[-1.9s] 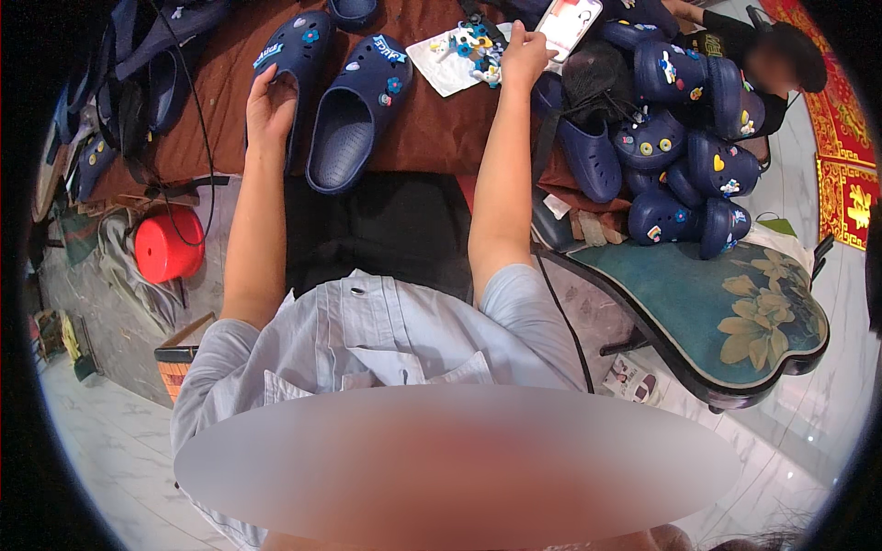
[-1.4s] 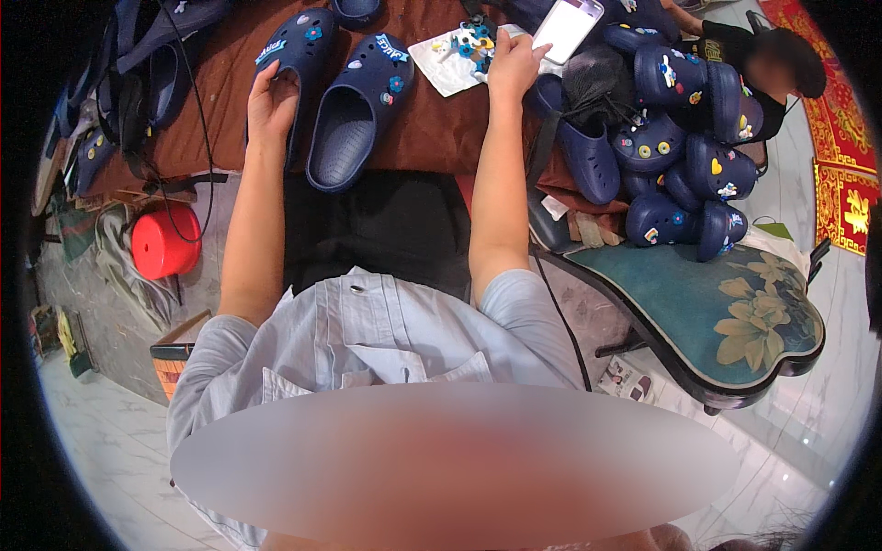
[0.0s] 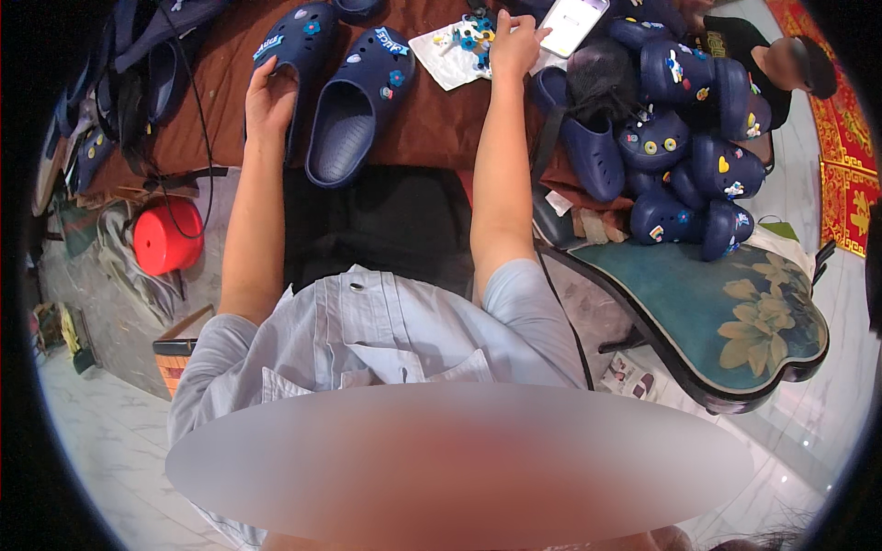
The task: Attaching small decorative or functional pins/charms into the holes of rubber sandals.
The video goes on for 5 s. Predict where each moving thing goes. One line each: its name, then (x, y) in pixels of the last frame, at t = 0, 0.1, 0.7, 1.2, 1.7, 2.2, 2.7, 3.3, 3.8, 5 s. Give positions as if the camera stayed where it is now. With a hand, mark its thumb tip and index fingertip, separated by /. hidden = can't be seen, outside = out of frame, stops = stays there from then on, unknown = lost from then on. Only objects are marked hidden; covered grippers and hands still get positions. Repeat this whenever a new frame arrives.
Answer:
right hand: (504, 18)/(514, 26) (504, 17)/(514, 25) (504, 17)/(514, 25) (508, 20)/(514, 28) (504, 20)/(512, 27) (481, 20)/(494, 25) (471, 23)/(479, 27) (469, 24)/(478, 29) stops

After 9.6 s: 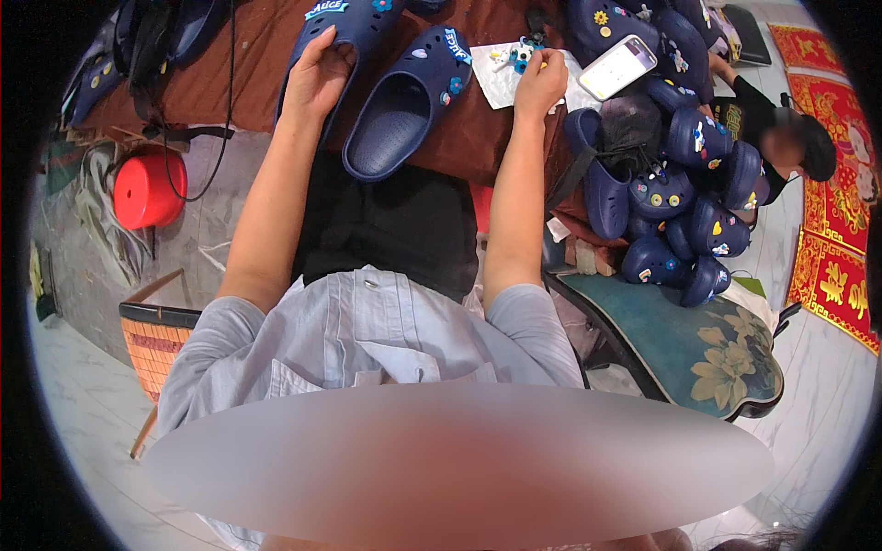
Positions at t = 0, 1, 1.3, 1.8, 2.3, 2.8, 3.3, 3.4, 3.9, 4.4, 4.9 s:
right hand: (538, 55)/(541, 57) (537, 56)/(539, 57) (536, 56)/(539, 58) (535, 56)/(540, 58) (536, 56)/(539, 58) (536, 57)/(539, 58) (535, 56)/(539, 58) (534, 56)/(536, 57) (513, 56)/(521, 54) (521, 56)/(528, 48) (527, 58)/(533, 52)

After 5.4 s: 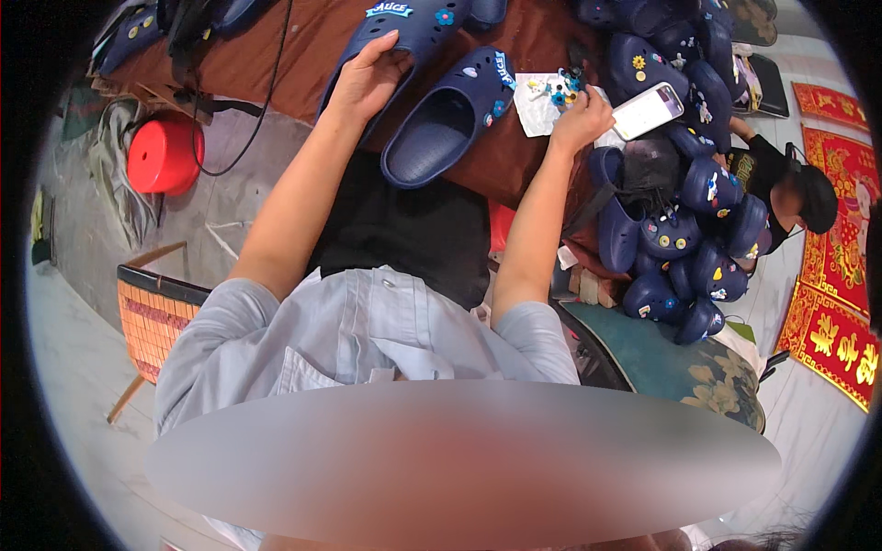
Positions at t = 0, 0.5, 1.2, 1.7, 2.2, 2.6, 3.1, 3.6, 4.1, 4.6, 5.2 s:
navy clog with Alice charm: (391, 37) (391, 38) (389, 41) (393, 41) (393, 41) (395, 42) (387, 41) (382, 38) (383, 37) (372, 46) (371, 50)
small white and blue charm: hidden hidden hidden hidden (576, 92) (459, 39) (433, 42) (429, 38) (426, 35) (419, 41) (421, 41)
left hand: (390, 38)/(398, 28) (393, 38)/(399, 29) (392, 39)/(399, 31) (397, 42)/(403, 28) (395, 39)/(405, 27) (416, 50)/(424, 37) (418, 53)/(422, 50) (417, 46)/(417, 61) (419, 39)/(410, 64) (412, 40)/(399, 61) (408, 41)/(390, 69)
right hand: (583, 96)/(588, 88) (599, 96)/(604, 88) (606, 124)/(609, 119) (587, 119)/(596, 121) (574, 94)/(576, 92) (463, 50)/(468, 44) (445, 58)/(447, 49) (442, 61)/(435, 47) (436, 58)/(432, 41) (602, 438)/(635, 421) (615, 469)/(633, 476)

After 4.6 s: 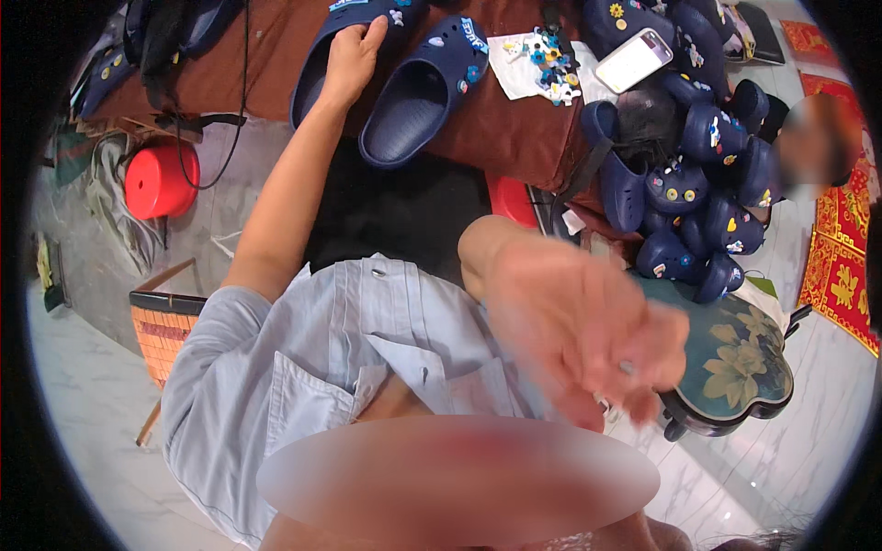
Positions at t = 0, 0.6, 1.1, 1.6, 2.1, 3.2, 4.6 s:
right hand: (612, 423)/(648, 405) (624, 461)/(647, 468) (613, 466)/(649, 460) (602, 472)/(642, 468) (608, 475)/(648, 465) (573, 82)/(599, 66) (635, 75)/(655, 73)

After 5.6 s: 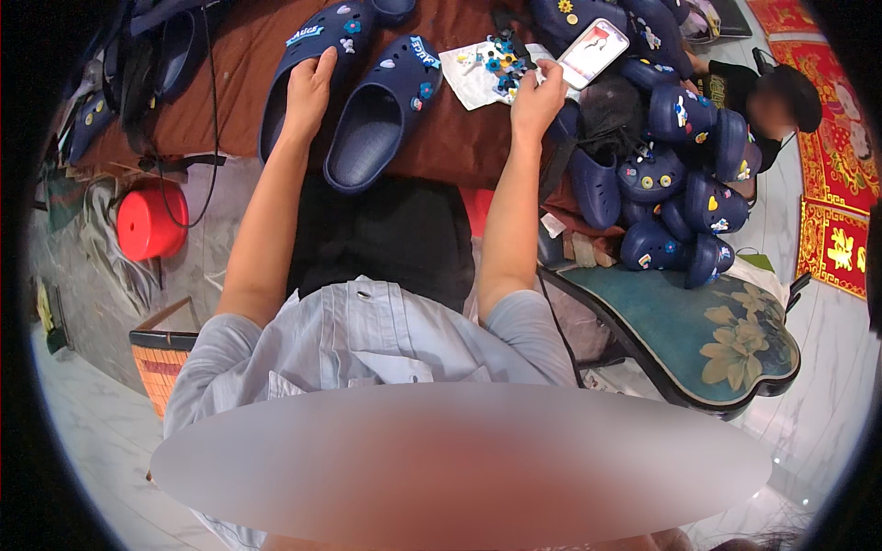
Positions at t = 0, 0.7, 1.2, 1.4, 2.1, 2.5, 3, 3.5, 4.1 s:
navy clog with Alice charm: (314, 58) (311, 63) (313, 61) (318, 60) (309, 76) (307, 74) (297, 76) (297, 71) (304, 55)
blue flower charm: hidden hidden (513, 64) (511, 52) (323, 47) (331, 48) (318, 32) (315, 40) (311, 48)
left hand: (335, 47)/(332, 74) (342, 53)/(347, 57) (322, 52)/(336, 49) (317, 55)/(337, 50) (351, 66)/(349, 54) (345, 64)/(349, 57) (335, 67)/(338, 76) (329, 69)/(336, 74) (303, 43)/(310, 43)
right hand: (533, 77)/(543, 68) (508, 81)/(512, 71) (511, 70)/(518, 61) (510, 56)/(511, 52) (335, 44)/(332, 34) (337, 48)/(339, 44) (320, 77)/(324, 69) (313, 68)/(314, 61) (320, 50)/(319, 40)

